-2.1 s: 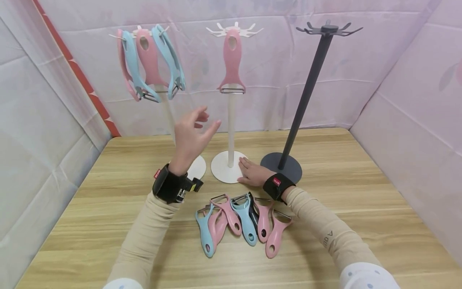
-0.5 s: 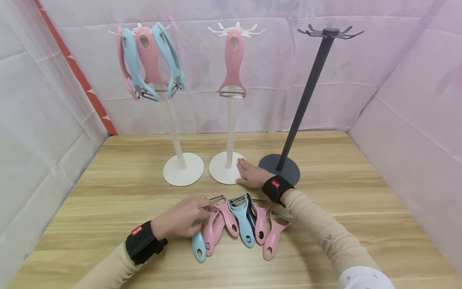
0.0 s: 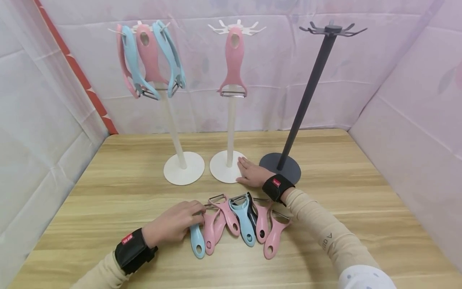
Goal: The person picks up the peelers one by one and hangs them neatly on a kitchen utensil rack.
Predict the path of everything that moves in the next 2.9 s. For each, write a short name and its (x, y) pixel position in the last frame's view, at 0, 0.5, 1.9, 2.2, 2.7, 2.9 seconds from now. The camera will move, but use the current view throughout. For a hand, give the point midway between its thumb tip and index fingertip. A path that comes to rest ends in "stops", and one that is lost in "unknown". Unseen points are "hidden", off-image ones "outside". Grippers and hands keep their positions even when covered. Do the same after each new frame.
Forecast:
light blue peeler: (196, 237) (197, 237) (207, 174) (209, 150) (210, 93) (209, 75)
left hand: (202, 227) (200, 227) (213, 183) (216, 161) (219, 104) (219, 88)

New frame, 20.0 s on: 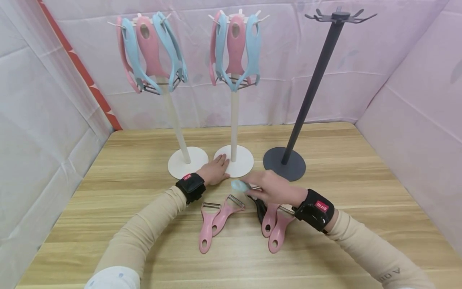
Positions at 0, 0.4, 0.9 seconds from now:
gray-blue peeler: (241, 186) (250, 168) hidden
right hand: (250, 190) (255, 168) unknown

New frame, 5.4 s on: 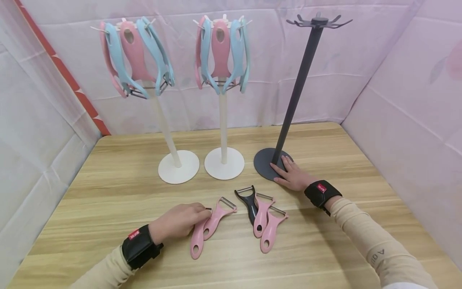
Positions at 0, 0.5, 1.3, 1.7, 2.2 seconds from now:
pink peeler: (199, 234) (200, 237) (216, 208) (229, 170) hidden
left hand: (210, 222) (207, 229) (219, 203) (234, 178) unknown

